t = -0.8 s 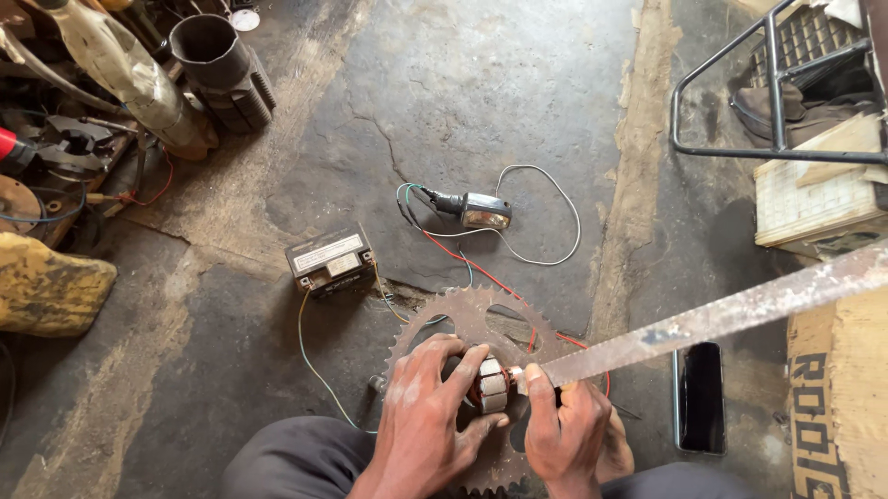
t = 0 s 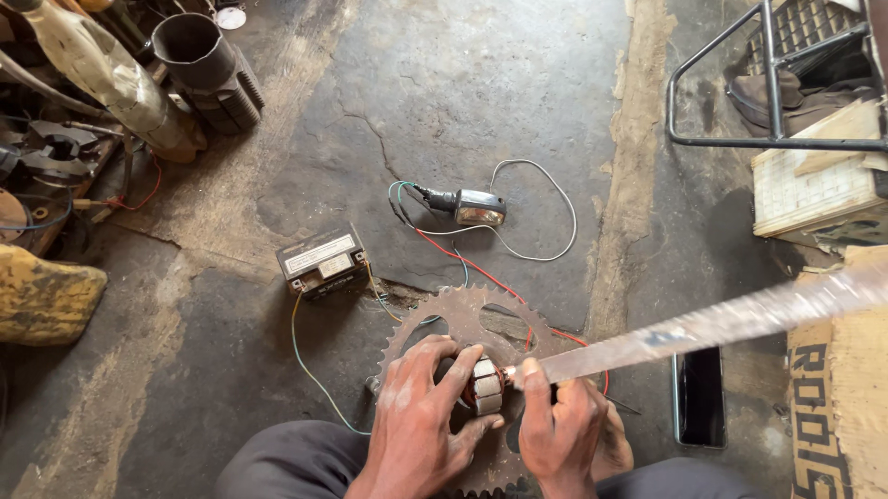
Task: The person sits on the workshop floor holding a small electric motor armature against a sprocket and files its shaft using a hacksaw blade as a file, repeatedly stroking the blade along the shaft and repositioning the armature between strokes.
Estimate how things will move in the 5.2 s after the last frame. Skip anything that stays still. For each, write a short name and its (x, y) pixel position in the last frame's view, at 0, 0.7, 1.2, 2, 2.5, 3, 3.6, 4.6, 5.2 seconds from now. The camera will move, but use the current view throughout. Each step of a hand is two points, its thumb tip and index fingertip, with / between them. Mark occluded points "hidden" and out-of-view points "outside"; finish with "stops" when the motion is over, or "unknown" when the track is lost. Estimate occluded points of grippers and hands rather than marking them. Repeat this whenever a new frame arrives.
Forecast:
rusty hacksaw blade: (715, 322) (705, 293) (748, 367) (675, 387) (664, 291) (647, 291) (678, 270) (694, 314) (658, 270)
small motor armature with copper windings: (486, 387) (491, 385) (474, 392) (475, 413) (481, 405) (484, 393) (485, 392) (490, 385) (486, 372)
left hand: (493, 426)/(472, 348) (498, 426)/(478, 347) (482, 433)/(463, 361) (448, 421)/(456, 376) (492, 444)/(463, 369) (495, 433)/(468, 358) (494, 433)/(471, 358) (497, 425)/(472, 350) (500, 408)/(471, 339)
right hand: (535, 369)/(531, 374) (540, 363)/(543, 370) (623, 378)/(621, 352) (536, 398)/(540, 402) (526, 386)/(536, 381) (529, 365)/(528, 372) (533, 362)/(535, 365) (541, 353)/(539, 353) (546, 347)/(536, 358)

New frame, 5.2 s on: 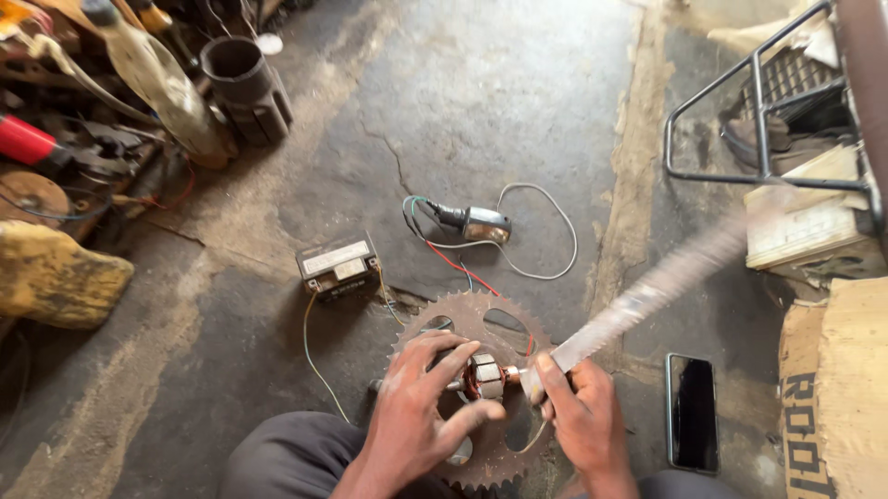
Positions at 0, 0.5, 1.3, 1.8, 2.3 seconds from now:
rusty hacksaw blade: (652, 291) (480, 333) (535, 397) stops
left hand: (498, 413)/(473, 345) (495, 431)/(488, 420) (546, 488)/(533, 473) (501, 415)/(462, 362) (497, 413)/(461, 364)
right hand: (543, 361)/(534, 372) (503, 464)/(516, 439) (520, 390)/(522, 323) (539, 398)/(528, 339) (536, 391)/(533, 328)

